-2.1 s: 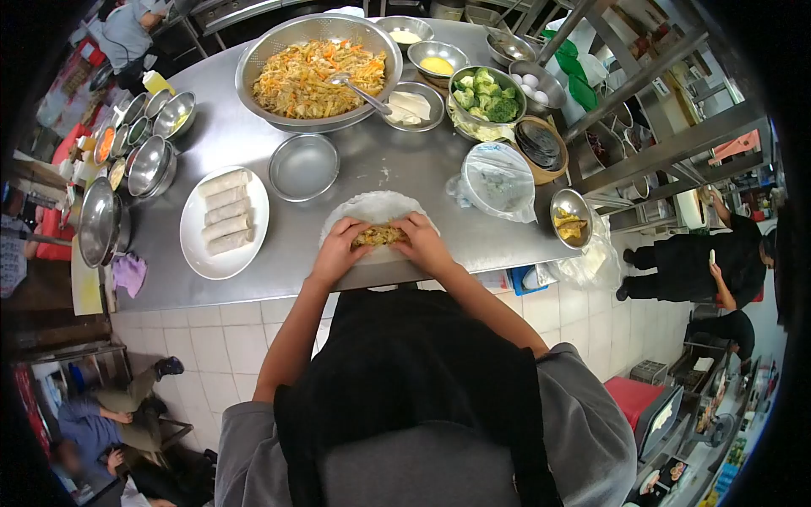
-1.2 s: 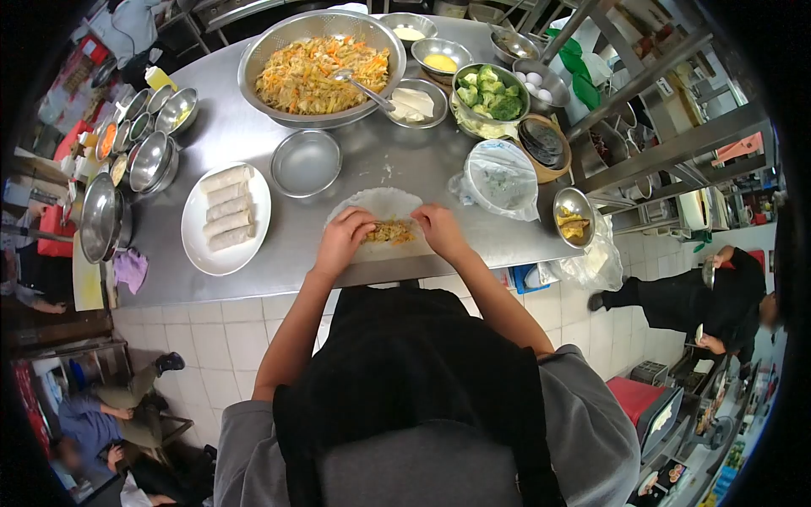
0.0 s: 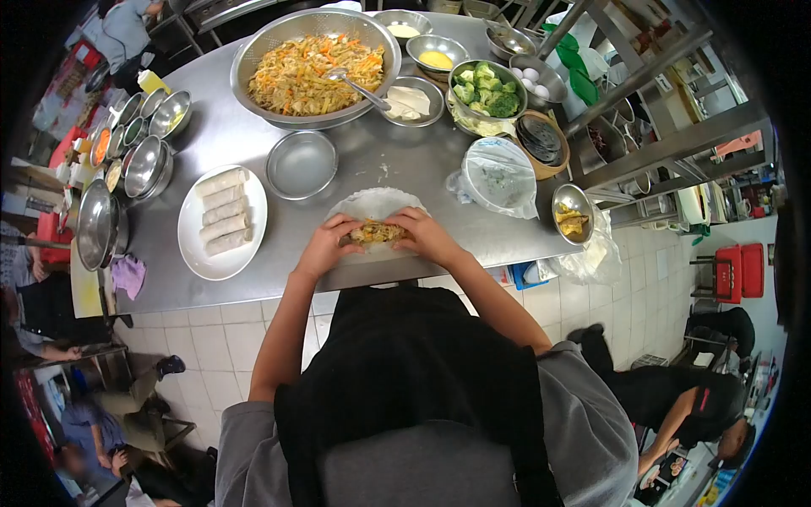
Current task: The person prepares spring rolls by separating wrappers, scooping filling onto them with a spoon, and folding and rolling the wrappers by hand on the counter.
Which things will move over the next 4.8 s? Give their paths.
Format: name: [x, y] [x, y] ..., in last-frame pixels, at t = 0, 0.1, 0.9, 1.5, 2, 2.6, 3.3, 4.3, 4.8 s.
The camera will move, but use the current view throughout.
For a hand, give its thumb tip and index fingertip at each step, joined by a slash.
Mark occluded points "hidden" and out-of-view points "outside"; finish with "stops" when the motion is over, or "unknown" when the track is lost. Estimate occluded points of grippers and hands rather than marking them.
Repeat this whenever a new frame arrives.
left hand: [361, 248]/[362, 225] [361, 250]/[362, 226] [375, 239]/[377, 219] [380, 234]/[377, 227] [330, 251]/[316, 245] [338, 252]/[325, 248] [379, 247]/[375, 239] [367, 244]/[368, 231] [372, 256]/[371, 243]
right hand: [398, 245]/[386, 223] [399, 246]/[387, 223] [409, 228]/[403, 222] [427, 232]/[436, 222] [394, 227]/[401, 220] [390, 238]/[388, 229] [390, 242]/[387, 225] [390, 251]/[388, 237] [391, 256]/[384, 243]

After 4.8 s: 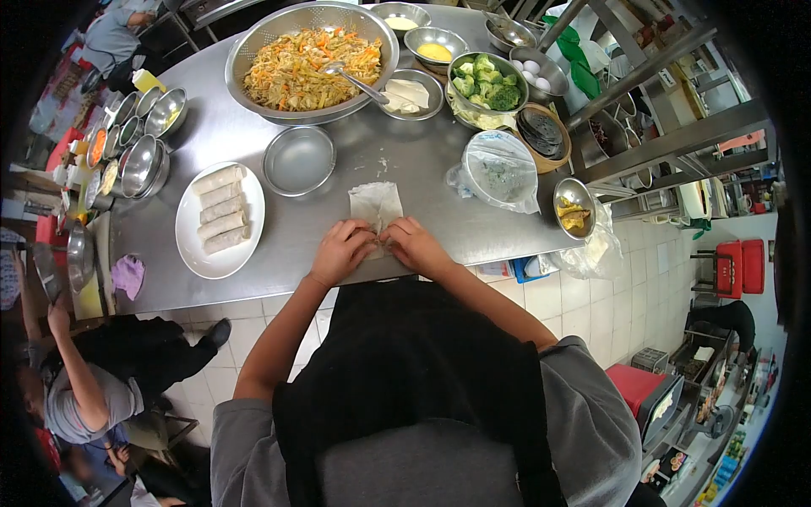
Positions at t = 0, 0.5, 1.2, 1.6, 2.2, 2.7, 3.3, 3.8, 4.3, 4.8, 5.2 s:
left hand: [371, 252]/[370, 239] [374, 267]/[366, 248] [369, 249]/[368, 240] [374, 248]/[372, 241] [373, 240]/[373, 220] [375, 251]/[370, 242] [377, 249]/[371, 240] [371, 235]/[369, 230] [371, 221]/[371, 214] [369, 219]/[371, 213] [374, 234]/[377, 222]
right hand: [391, 252]/[384, 239] [393, 259]/[389, 247] [400, 255]/[389, 233] [396, 253]/[385, 218] [395, 246]/[393, 224] [392, 244]/[394, 237] [395, 261]/[386, 248] [392, 240]/[386, 231] [388, 222]/[387, 217] [384, 217]/[386, 205] [385, 220]/[383, 209]

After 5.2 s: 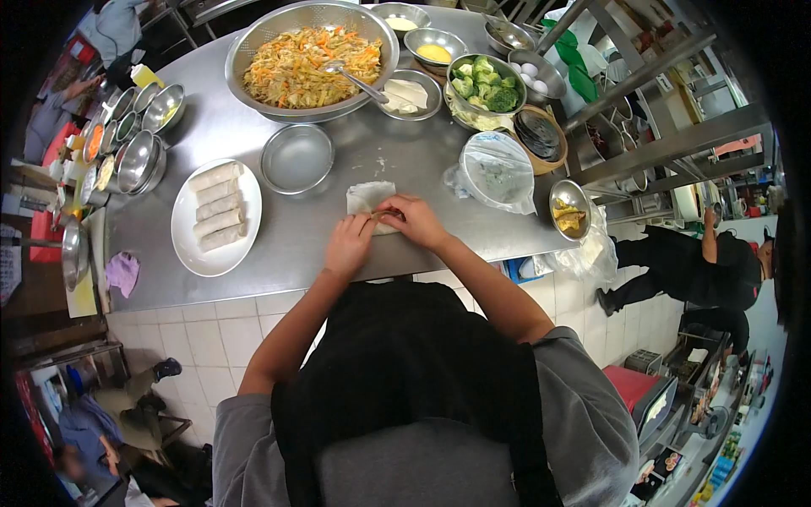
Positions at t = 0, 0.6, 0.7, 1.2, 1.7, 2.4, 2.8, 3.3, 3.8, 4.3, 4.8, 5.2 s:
left hand: [372, 233]/[375, 221] [377, 240]/[378, 216] [377, 238]/[378, 214] [378, 236]/[381, 214] [378, 228]/[381, 213] [366, 214]/[371, 209] [368, 211]/[373, 204] [380, 213]/[383, 207] [378, 218]/[380, 204] [371, 237]/[370, 213] stops
right hand: [383, 219]/[380, 209] [383, 215]/[378, 197] [381, 213]/[375, 189] [390, 214]/[386, 200] [392, 231]/[383, 211] [389, 217]/[382, 209] [389, 217]/[383, 210] [393, 223]/[388, 203] [390, 225]/[386, 202] [390, 232]/[384, 216] [390, 200]/[384, 184] [378, 200]/[379, 189]

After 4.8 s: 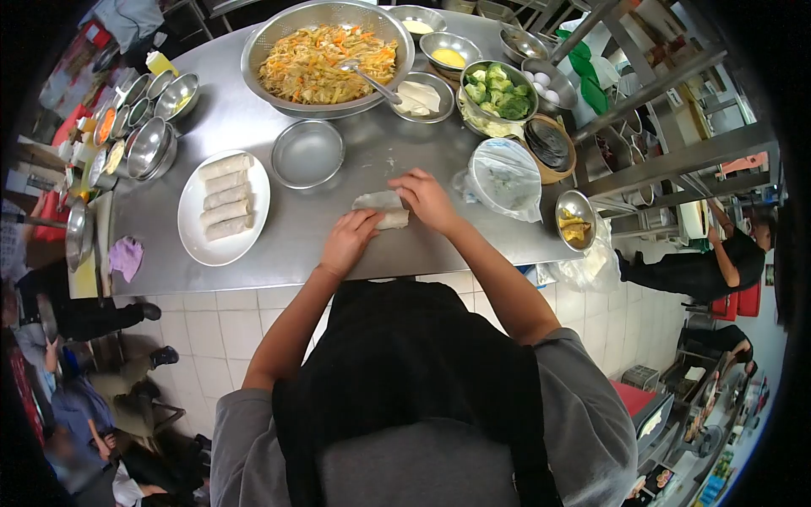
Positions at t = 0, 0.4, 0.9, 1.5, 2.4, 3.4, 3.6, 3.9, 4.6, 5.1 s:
left hand: [377, 236]/[382, 216] [377, 230]/[383, 210] [378, 229]/[384, 208] [378, 228]/[383, 204] [373, 237]/[385, 211] [377, 234]/[386, 211] [375, 233]/[385, 209] [378, 230]/[386, 207] [376, 221]/[377, 200] [373, 208]/[376, 189]
right hand: [398, 200]/[393, 184] [386, 200]/[387, 189] [386, 180]/[382, 175] [327, 153]/[315, 158] [375, 179]/[350, 186] [412, 200]/[385, 206] [413, 193]/[381, 196] [408, 213]/[395, 190] [396, 216]/[391, 196] [396, 213]/[391, 191]

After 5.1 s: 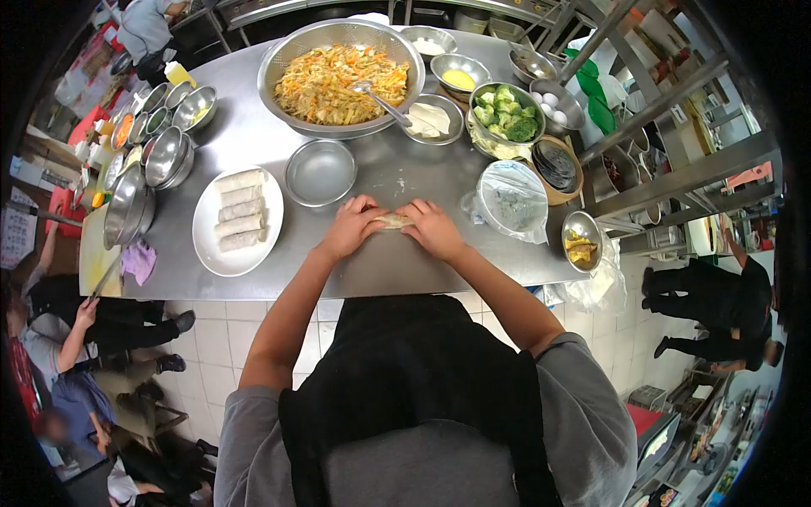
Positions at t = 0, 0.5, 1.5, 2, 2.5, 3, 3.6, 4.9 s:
clear plastic bag: [597, 283] [597, 283] [603, 271] [596, 265] [592, 267] [607, 270] [609, 273] [603, 284]
stack of thin round wrappers: hidden hidden hidden hidden hidden hidden [594, 264] [633, 284]
left hand: [382, 227]/[386, 209] [380, 228]/[383, 201] [471, 262]/[481, 241] [491, 268]/[506, 254] [505, 269]/[523, 256] [505, 272]/[522, 260] [509, 274]/[527, 262] [487, 278]/[502, 277]
right hand: [405, 233]/[400, 212] [404, 211]/[404, 194] [606, 293]/[607, 286] [599, 293]/[599, 292] [592, 286]/[599, 290] [604, 277]/[607, 280] [613, 273]/[608, 275] [670, 271]/[670, 270]

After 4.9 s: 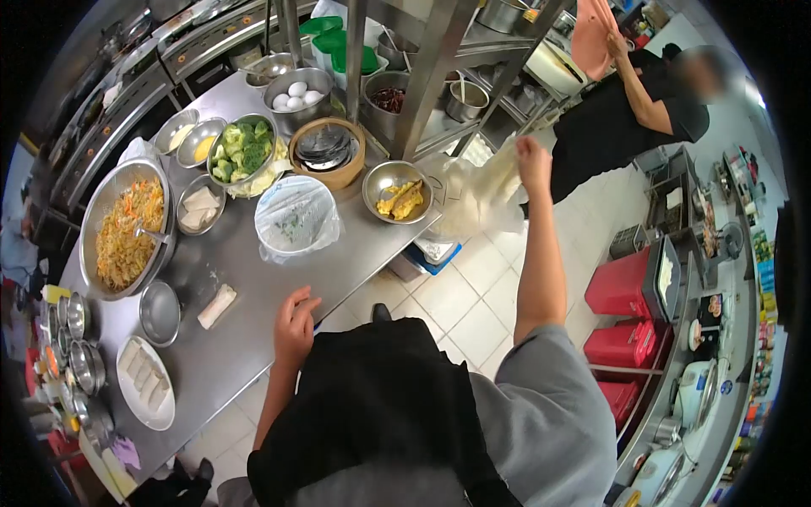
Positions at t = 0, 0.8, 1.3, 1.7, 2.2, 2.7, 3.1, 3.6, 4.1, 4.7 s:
stack of thin round wrappers: [485, 188] [239, 312] [203, 315] [238, 320] [227, 333] [231, 329] [231, 333] [234, 331] [237, 328] [233, 358]
left hand: [305, 311]/[316, 300] [231, 302]/[254, 277] [183, 317]/[201, 290] [194, 361]/[175, 318] [184, 359]/[221, 336] [197, 362]/[208, 356] [212, 370]/[218, 366] [215, 367]/[223, 362] [209, 369]/[218, 365] [193, 369]/[197, 364]
right hand: [520, 141]/[520, 140] [264, 321]/[262, 311] [202, 366]/[190, 329] [224, 289]/[221, 287] [211, 375]/[207, 358] [208, 350]/[211, 352] [208, 361]/[209, 355] [224, 366]/[222, 359] [226, 345]/[230, 341] [230, 282]/[222, 291]

